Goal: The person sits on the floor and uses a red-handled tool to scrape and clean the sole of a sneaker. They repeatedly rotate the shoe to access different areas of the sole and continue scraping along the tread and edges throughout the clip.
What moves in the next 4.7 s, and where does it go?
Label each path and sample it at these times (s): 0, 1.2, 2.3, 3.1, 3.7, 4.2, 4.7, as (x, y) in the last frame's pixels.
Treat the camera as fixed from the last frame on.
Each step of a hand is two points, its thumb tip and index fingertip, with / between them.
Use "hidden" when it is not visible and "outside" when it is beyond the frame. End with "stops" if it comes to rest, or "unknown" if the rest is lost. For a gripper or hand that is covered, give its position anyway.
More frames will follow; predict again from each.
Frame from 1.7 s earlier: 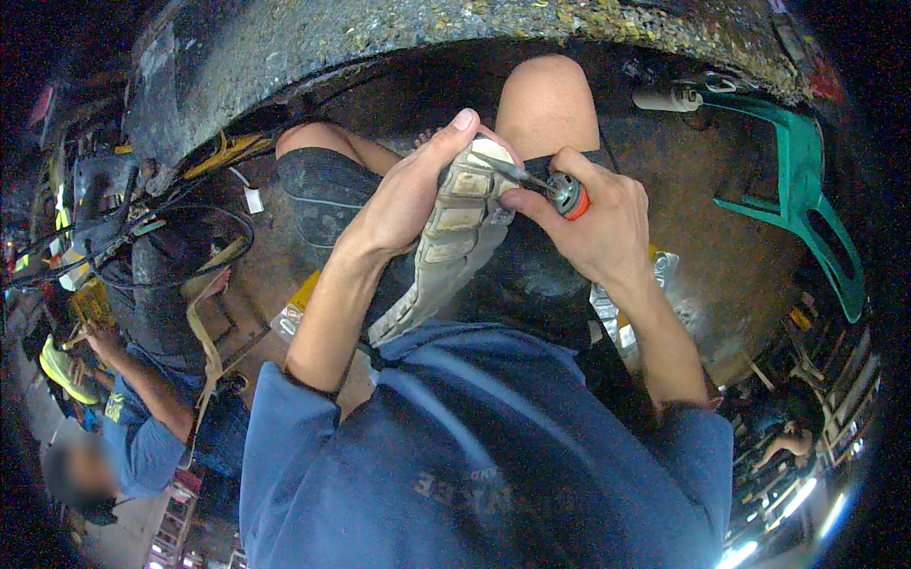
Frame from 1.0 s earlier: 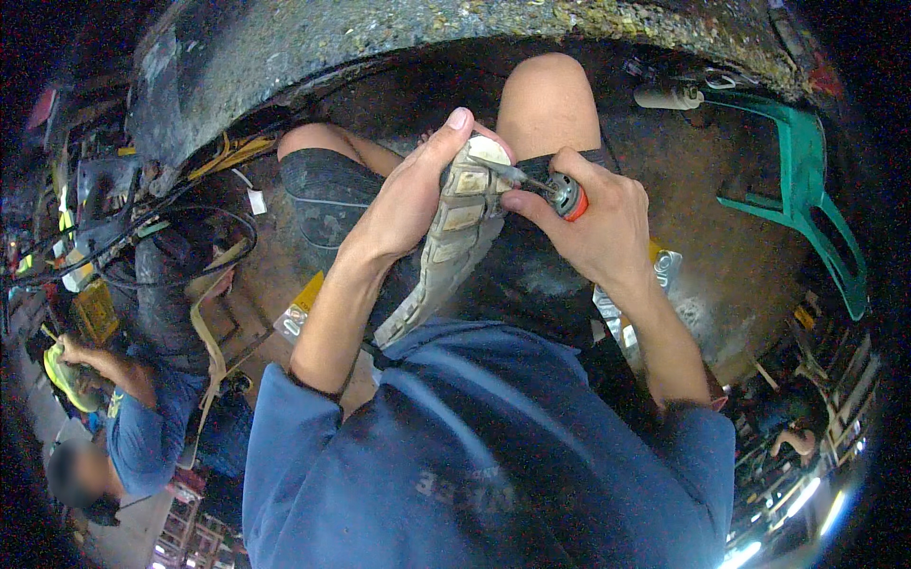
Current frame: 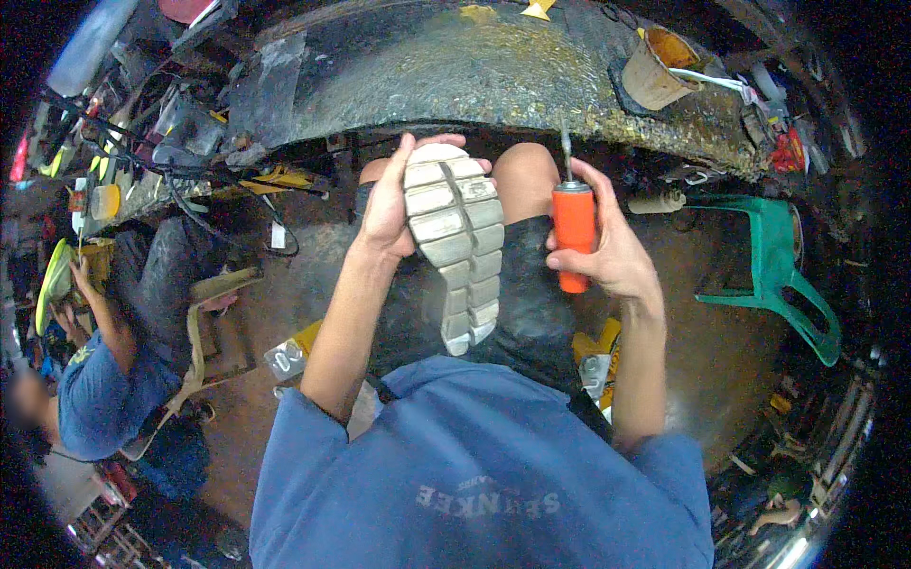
red-handled rotary tool: (574, 228) (539, 247) (502, 260) (483, 271) (458, 283) (558, 230) (650, 242)
dark sneaker with white segmented sole: (458, 245) (483, 241) stops
left hand: (406, 130)/(464, 140) (500, 163)/(517, 148) (434, 173)/(486, 165) (400, 176)/(463, 154) (375, 177)/(408, 171) (312, 157)/(335, 209) (469, 170)/(475, 163)
right hand: (546, 269)/(568, 165) (512, 280)/(524, 228) (481, 272)/(510, 236) (468, 280)/(492, 246) (453, 300)/(473, 258) (523, 242)/(560, 216) (610, 233)/(639, 230)

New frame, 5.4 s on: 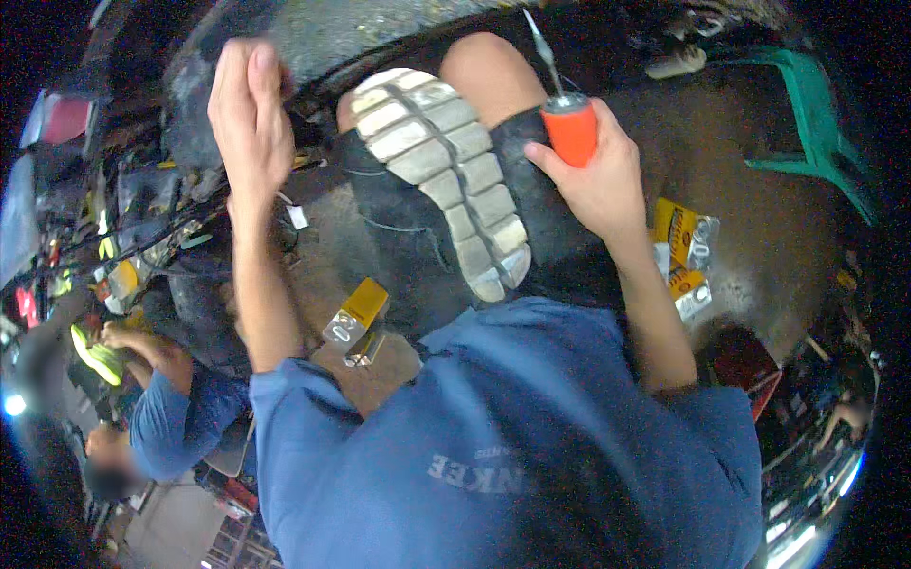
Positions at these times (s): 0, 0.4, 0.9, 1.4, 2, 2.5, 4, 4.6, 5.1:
red-handled rotary tool: (571, 129) (576, 126) (563, 135) (587, 128) (565, 125) (580, 110) (566, 103) (569, 106) (561, 108)
dark sneaker with white segmented sole: (450, 178) (450, 178) (448, 170) (487, 213) (465, 210) (397, 188) hidden hidden hidden
left hand: (303, 49)/(293, 65) (354, 180)/(342, 168) (390, 86)/(376, 86) (462, 253)/(416, 137) (417, 262)/(456, 106) (470, 202)/(349, 112) unknown
right hand: (529, 147)/(567, 113) (529, 142)/(569, 112) (517, 152)/(554, 118) (518, 199)/(535, 123) (503, 203)/(519, 125) (546, 132)/(580, 106) (534, 120)/(572, 96) (538, 118)/(577, 97) (526, 119)/(566, 95)

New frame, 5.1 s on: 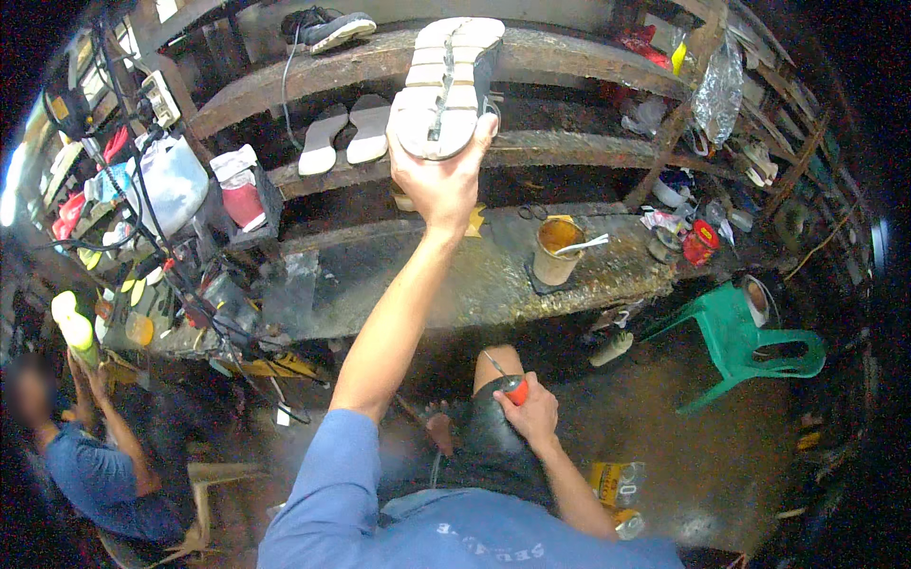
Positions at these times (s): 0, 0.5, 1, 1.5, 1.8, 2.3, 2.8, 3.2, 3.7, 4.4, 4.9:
red-handled rotary tool: (517, 390) (547, 389) (509, 398) (456, 449) (448, 445) (446, 449) (446, 450) (449, 453) (447, 455) (455, 440) (453, 439)
dark sneaker with white segmented sole: (448, 85) (374, 339) (385, 433) (402, 433) (402, 433) (400, 434) (402, 434) (402, 434) stops
left hand: (490, 120)/(426, 99) (401, 382)/(332, 335) (378, 476)/(361, 411) (400, 469)/(387, 413) (400, 466)/(389, 410) (402, 468)/(388, 412) (404, 470)/(390, 410) (409, 466)/(390, 412) (411, 470)/(390, 413) (403, 469)/(402, 417) (400, 469)/(398, 414)
right hand: (492, 395)/(522, 382) (529, 416)/(542, 359) (482, 420)/(494, 396) (426, 466)/(426, 426) (410, 460)/(418, 424) (406, 465)/(415, 425) (409, 468)/(415, 423) (417, 470)/(422, 426) (419, 481)/(420, 429) (433, 472)/(432, 428) (425, 462)/(430, 424)

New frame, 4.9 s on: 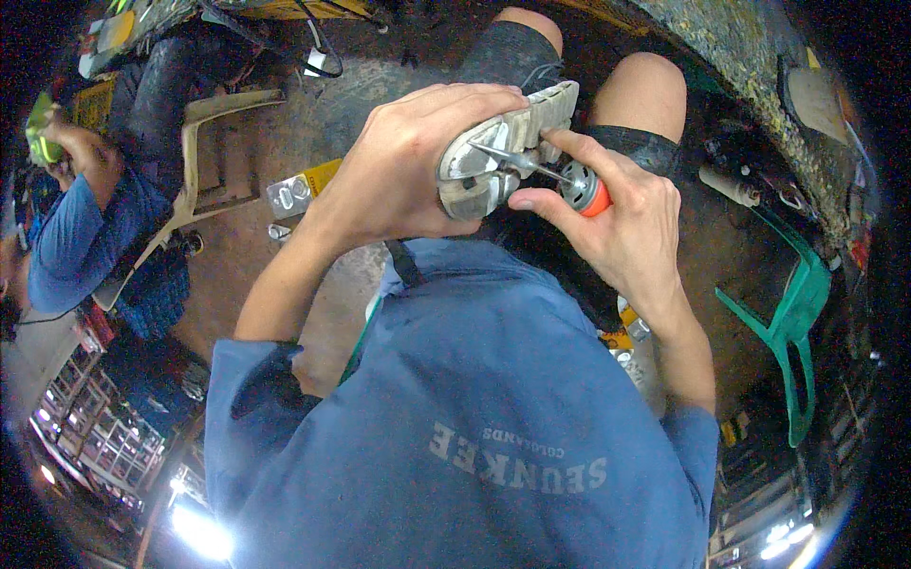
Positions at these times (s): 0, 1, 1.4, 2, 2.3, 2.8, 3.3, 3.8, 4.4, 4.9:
red-handled rotary tool: (585, 189) (572, 183) (632, 176) (636, 176) (697, 205) (636, 221) (636, 214) (629, 212) (625, 218) (630, 223)
dark sneaker with white segmented sole: (510, 145) (499, 131) (562, 122) (525, 145) (520, 149) (467, 133) (472, 137) stops
left hand: (474, 194)/(519, 103) (471, 190)/(486, 91) (579, 253)/(529, 104) (512, 202)/(560, 158) (529, 203)/(599, 172) (514, 155)/(533, 99) (508, 168)/(530, 98) (509, 172)/(535, 103) (517, 167)/(540, 112) (506, 165)/(531, 117)
right hand: (521, 202)/(557, 142) (511, 196)/(540, 118) (592, 150)/(586, 117) (586, 205)/(575, 141) (638, 188)/(668, 188) (590, 207)/(637, 203) (583, 203)/(632, 193) (580, 207)/(628, 197) (573, 217)/(624, 200) (583, 224)/(630, 203)

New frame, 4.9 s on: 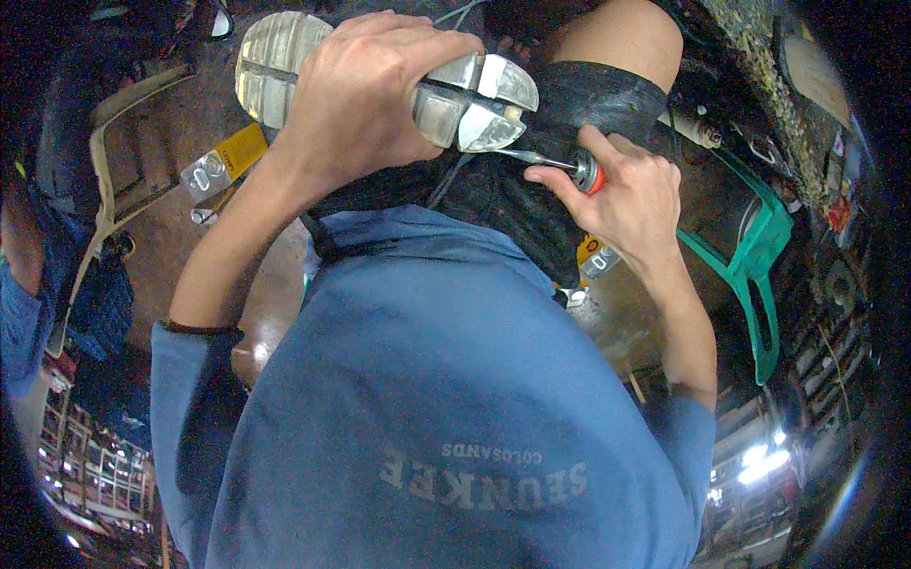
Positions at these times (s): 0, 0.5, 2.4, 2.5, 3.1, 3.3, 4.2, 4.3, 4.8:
red-handled rotary tool: (588, 174) (594, 167) (571, 156) (571, 157) (560, 156) (571, 154) (571, 158) (574, 156) (569, 148)
dark sneaker with white segmented sole: (387, 85) (388, 85) (428, 89) stops
left hand: (432, 114)/(461, 52) (438, 113)/(469, 49) (485, 97)/outside (487, 98)/outside (484, 97)/outside (489, 91)/outside (486, 85)/outside (483, 86)/outside (486, 91)/outside
right hand: (530, 176)/(587, 150) (531, 166)/(589, 147) (505, 128)/(563, 148) (502, 128)/(562, 147) (491, 134)/(554, 142) (501, 127)/(560, 143) (510, 132)/(563, 152) (511, 130)/(564, 152) (501, 123)/(557, 143)

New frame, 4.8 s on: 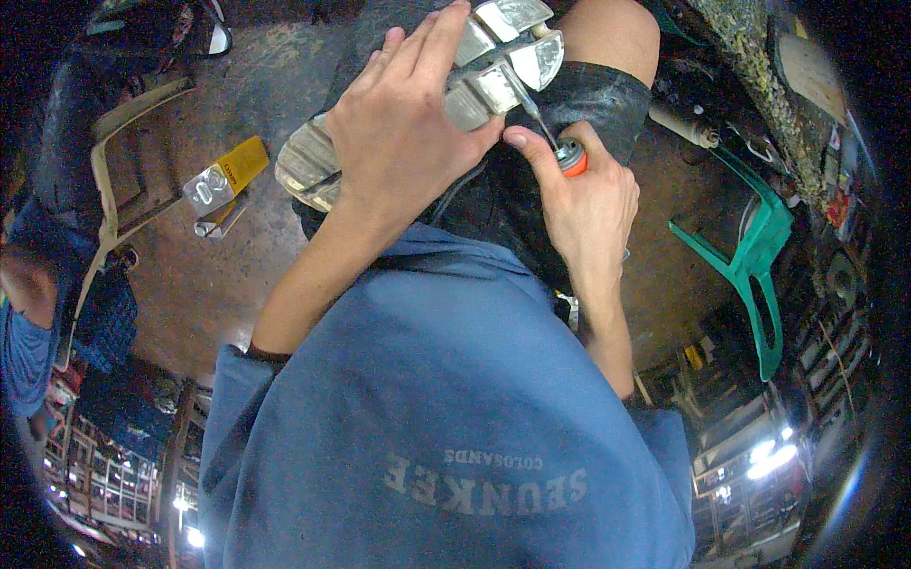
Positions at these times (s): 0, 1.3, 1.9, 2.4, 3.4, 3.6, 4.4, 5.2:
red-handled rotary tool: (571, 158) (568, 168) (585, 167) (564, 177) (573, 207) (572, 205) (556, 198) (572, 211)
dark sneaker with white segmented sole: (426, 104) (422, 104) (397, 101) (436, 72) (503, 98) (507, 101) (509, 102) (420, 67)
left hand: (488, 104)/(459, 1) (477, 108)/(458, 5) (464, 101)/outside (402, 104)/(504, 82) (474, 33)/(460, 30) (481, 42)/(456, 34) (483, 45)/(447, 41) outside
right hand: (504, 135)/(559, 152) (499, 150)/(559, 161) (522, 153)/(565, 159) (502, 180)/(520, 126) (511, 211)/(567, 188) (512, 212)/(568, 187) (497, 208)/(555, 185) (514, 203)/(561, 194)

